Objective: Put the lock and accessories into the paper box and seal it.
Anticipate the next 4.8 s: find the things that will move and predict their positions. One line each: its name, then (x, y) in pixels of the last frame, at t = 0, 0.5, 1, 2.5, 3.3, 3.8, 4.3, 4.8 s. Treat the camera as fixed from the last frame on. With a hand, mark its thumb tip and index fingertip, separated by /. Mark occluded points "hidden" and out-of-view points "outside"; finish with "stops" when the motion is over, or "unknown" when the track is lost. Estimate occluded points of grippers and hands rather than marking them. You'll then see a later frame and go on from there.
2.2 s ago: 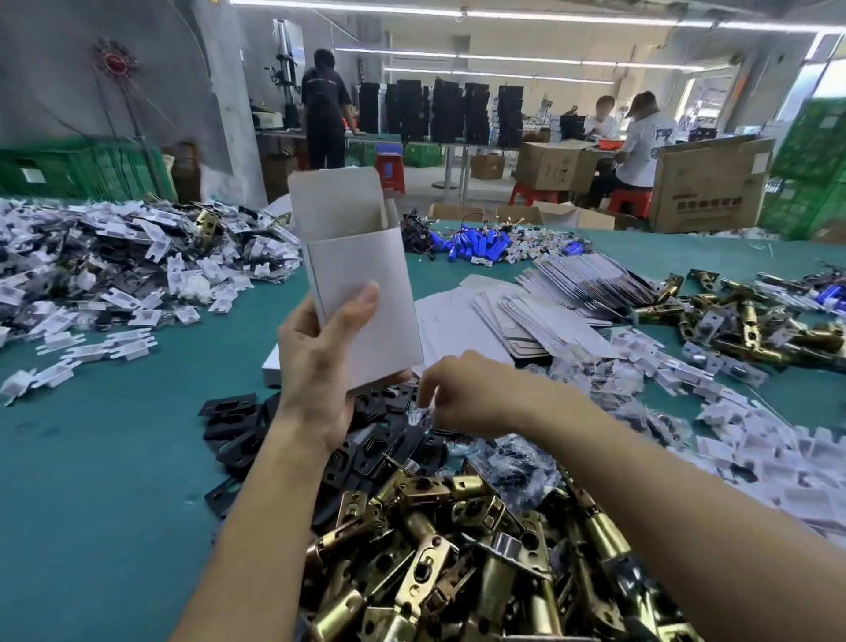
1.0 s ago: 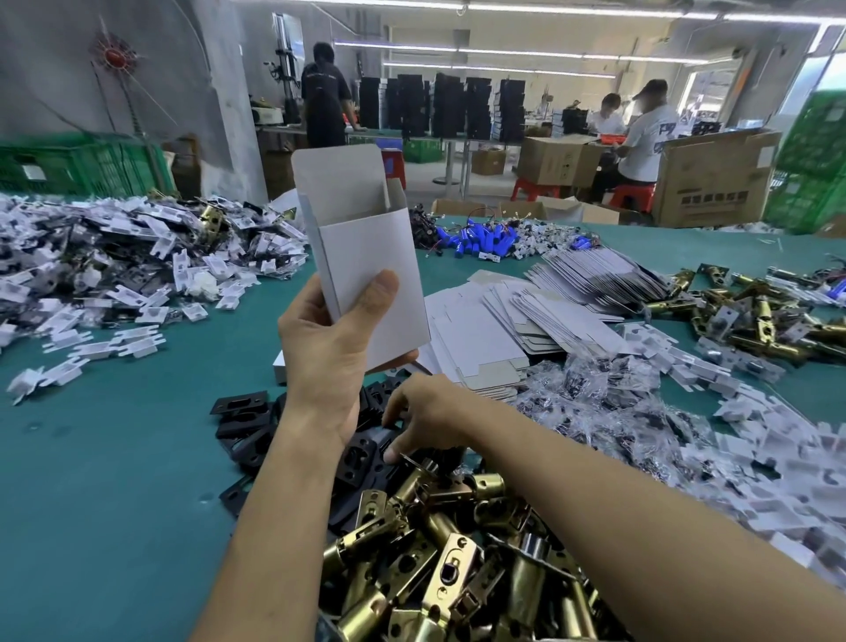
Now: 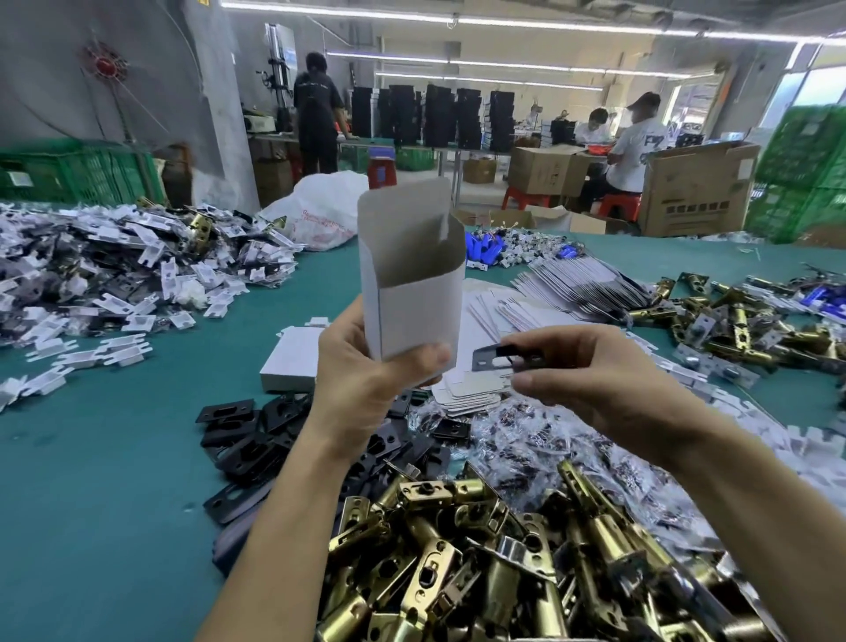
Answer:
white paper box: (414, 291) (431, 300) (416, 285) (463, 323) (403, 298) (375, 279) (381, 290) (434, 324)
black strike plate: (506, 357) (551, 366) hidden hidden hidden hidden (448, 383) (512, 260)
left hand: (449, 355)/(432, 305) (460, 354)/(445, 314) (448, 338)/(436, 300) (493, 377)/(482, 363) (426, 328)/(409, 322) (404, 314)/(384, 301) (413, 323)/(396, 302) (459, 360)/(444, 323)
right hand: (514, 393)/(498, 363) (552, 344)/(545, 365) (522, 406)/(488, 386) (645, 202)/(648, 175) (504, 269)/(500, 281) (389, 447)/(381, 420) (447, 402)/(437, 384) (517, 265)/(525, 199)

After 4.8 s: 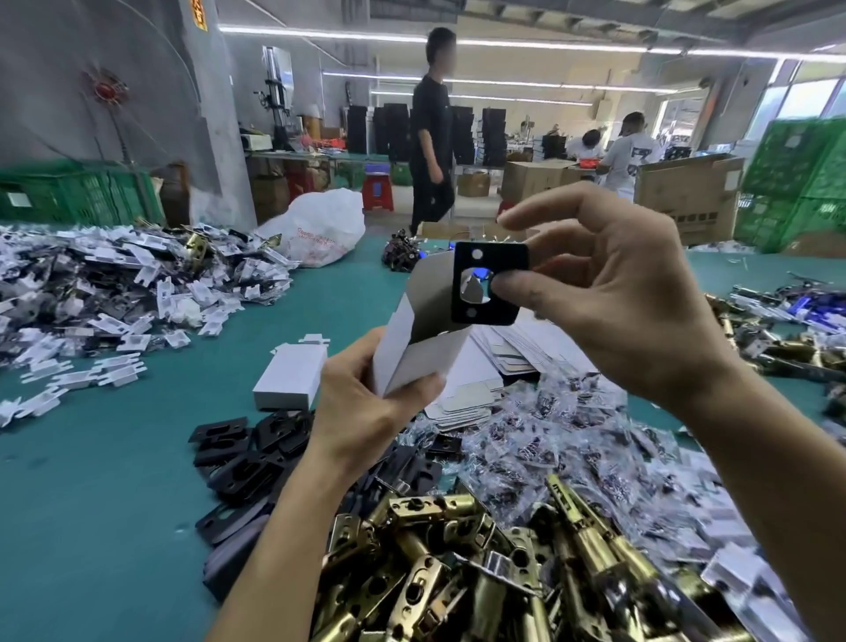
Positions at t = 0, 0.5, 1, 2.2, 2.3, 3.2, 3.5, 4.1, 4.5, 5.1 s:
white paper box: (420, 342) (437, 357) (428, 353) (440, 364) (434, 367) (441, 354) (440, 359) (502, 430) (497, 436) (494, 438)
black strike plate: (489, 282) (451, 302) hidden hidden hidden hidden hidden hidden hidden hidden
left hand: (445, 377)/(430, 340) (457, 394)/(449, 356) (451, 391)/(442, 357) (461, 402)/(459, 371) (460, 402)/(455, 374) (469, 398)/(463, 375) (469, 393)/(473, 357) (506, 426)/(498, 352) (498, 395)/(492, 375) (505, 404)/(455, 337)
right hand: (495, 287)/(499, 226) (457, 300)/(433, 286) (485, 284)/(440, 282) (432, 313)/(428, 311) (423, 319)/(414, 318) (446, 373)/(427, 349) (499, 361)/(490, 297) (542, 433)/(534, 394) (530, 434)/(525, 397) (512, 358)/(505, 353)

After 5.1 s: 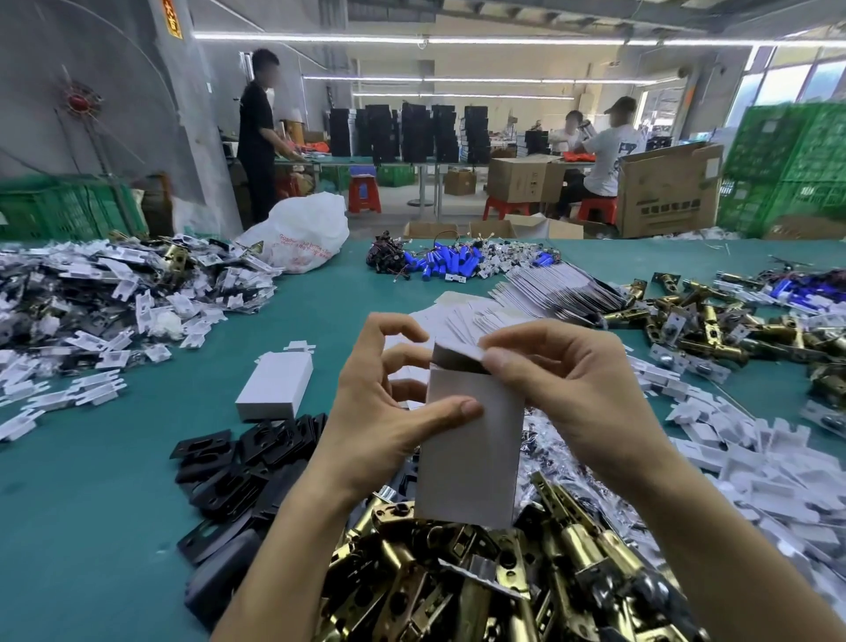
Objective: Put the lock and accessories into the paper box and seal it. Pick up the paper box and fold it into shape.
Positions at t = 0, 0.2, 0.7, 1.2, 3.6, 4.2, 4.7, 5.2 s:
white paper box: (472, 439) (474, 442) (466, 453) (393, 333) (258, 366) stops
white paper box: hidden hidden hidden hidden (401, 391) (383, 367) (446, 360) (463, 371)
left hand: (481, 405)/(429, 339) (484, 400)/(449, 335) (467, 381)/(451, 374) (417, 356)/(398, 356) (357, 301)/(442, 346) (420, 328)/(330, 295) (484, 386)/(434, 328) (485, 415)/(448, 328)
right hand: (487, 358)/(480, 352) (485, 365)/(482, 351) (485, 415)/(464, 377) (468, 365)/(479, 294) (415, 479)/(377, 387) (478, 428)/(396, 368) (457, 393)/(447, 358) (504, 341)/(491, 322)

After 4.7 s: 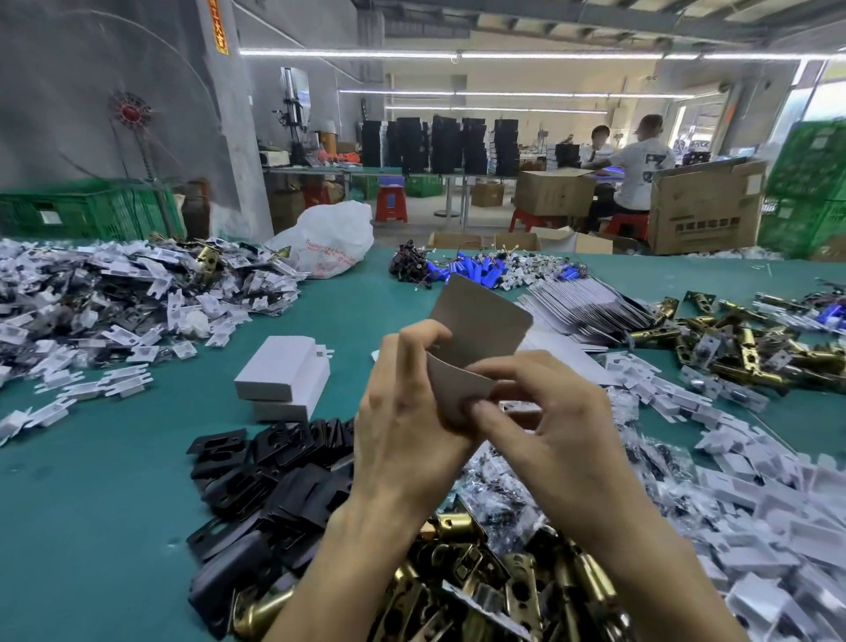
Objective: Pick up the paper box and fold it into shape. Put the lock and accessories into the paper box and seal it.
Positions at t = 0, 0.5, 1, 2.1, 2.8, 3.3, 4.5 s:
white paper box: (460, 371) (476, 384) (479, 387) (475, 389) (451, 380) (456, 377) (345, 352)
left hand: (499, 400)/(449, 337) (498, 431)/(464, 338) (501, 432)/(472, 335) (505, 430)/(475, 329) (500, 403)/(449, 335) (517, 396)/(476, 346) (392, 350)/(348, 320)
right hand: (469, 405)/(461, 369) (520, 354)/(507, 334) (510, 365)/(517, 364) (510, 385)/(495, 359) (477, 396)/(484, 338) (480, 390)/(471, 356) (411, 547)/(377, 507)

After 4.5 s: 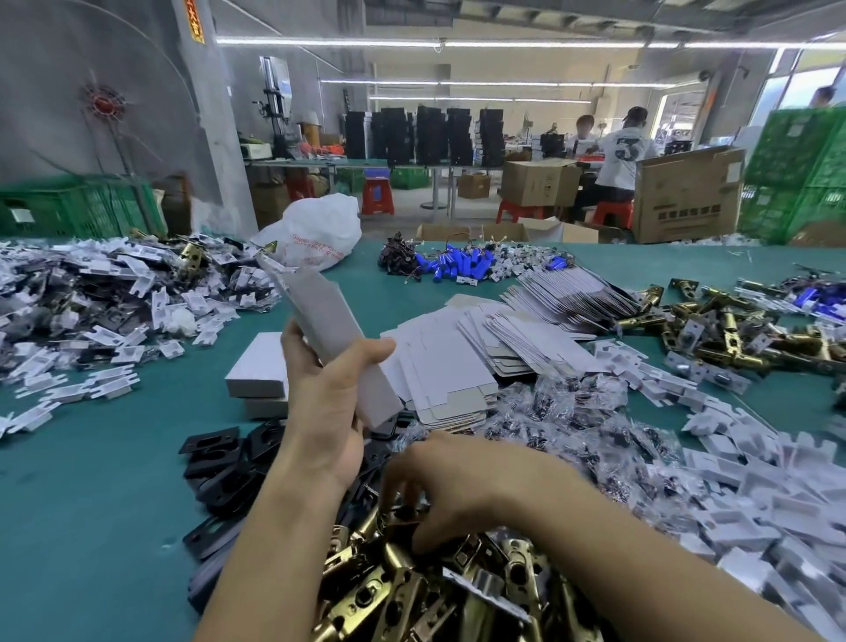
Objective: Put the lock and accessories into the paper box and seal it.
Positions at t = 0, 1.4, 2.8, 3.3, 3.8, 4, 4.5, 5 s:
white paper box: (338, 347) (432, 392) (400, 324) (422, 344) (408, 342) (429, 354) (449, 370) (418, 348)
brass door latch: (403, 523) hidden hidden hidden hidden hidden (451, 338) hidden
white plastic insert: hidden hidden hidden hidden (672, 395) (642, 384) (471, 284) (423, 284)
left hand: (386, 343)/(340, 315) (433, 414)/(469, 381) (423, 347)/(409, 323) (464, 383)/(438, 335) (451, 391)/(440, 347) (461, 398)/(456, 363) (476, 406)/(473, 380) (462, 399)/(453, 352)
right hand: (410, 537)/(375, 499) (435, 307)/(434, 310) (693, 441)/(693, 444) (708, 453)/(690, 452) (680, 401)/(674, 391) (639, 380)/(627, 370) (471, 277)/(458, 273) (416, 291)/(425, 261)

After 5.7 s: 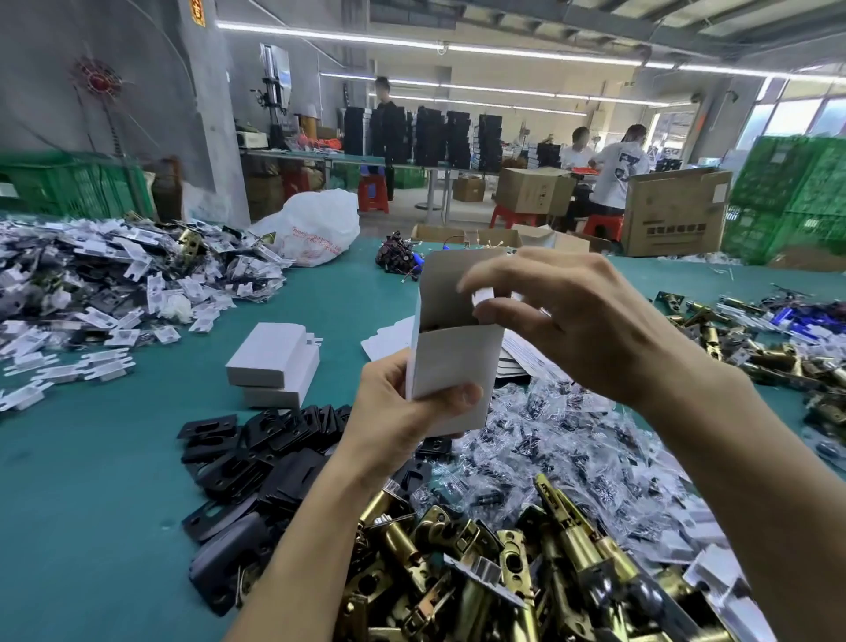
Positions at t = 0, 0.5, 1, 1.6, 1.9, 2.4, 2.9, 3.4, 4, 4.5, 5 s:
white paper box: (453, 357) (455, 360) (459, 363) (380, 316) (367, 311) (372, 317) (430, 338) (422, 340) (396, 332) (414, 341) (426, 361)
black strike plate: hidden hidden hidden hidden hidden (450, 387) (455, 273) hidden hidden hidden hidden
small bag of screws: hidden hidden hidden hidden hidden hidden hidden hidden (528, 426) (537, 390) (423, 301)
left hand: (478, 396)/(475, 364) (479, 398)/(473, 371) (484, 404)/(472, 376) (409, 343)/(391, 323) (399, 344)/(381, 324) (404, 344)/(387, 325) (451, 387)/(442, 348) (444, 383)/(439, 349) (427, 361)/(417, 331) (437, 374)/(430, 342) (448, 389)/(443, 359)
right hand: (479, 305)/(467, 287) (476, 311)/(474, 310) (487, 319)/(470, 333) (420, 451)/(390, 437) (382, 455)/(375, 445) (459, 367)/(433, 357) (489, 258)/(471, 241) (444, 295)/(408, 293) (515, 437)/(518, 424) (537, 383)/(536, 385) (431, 292)/(430, 269)

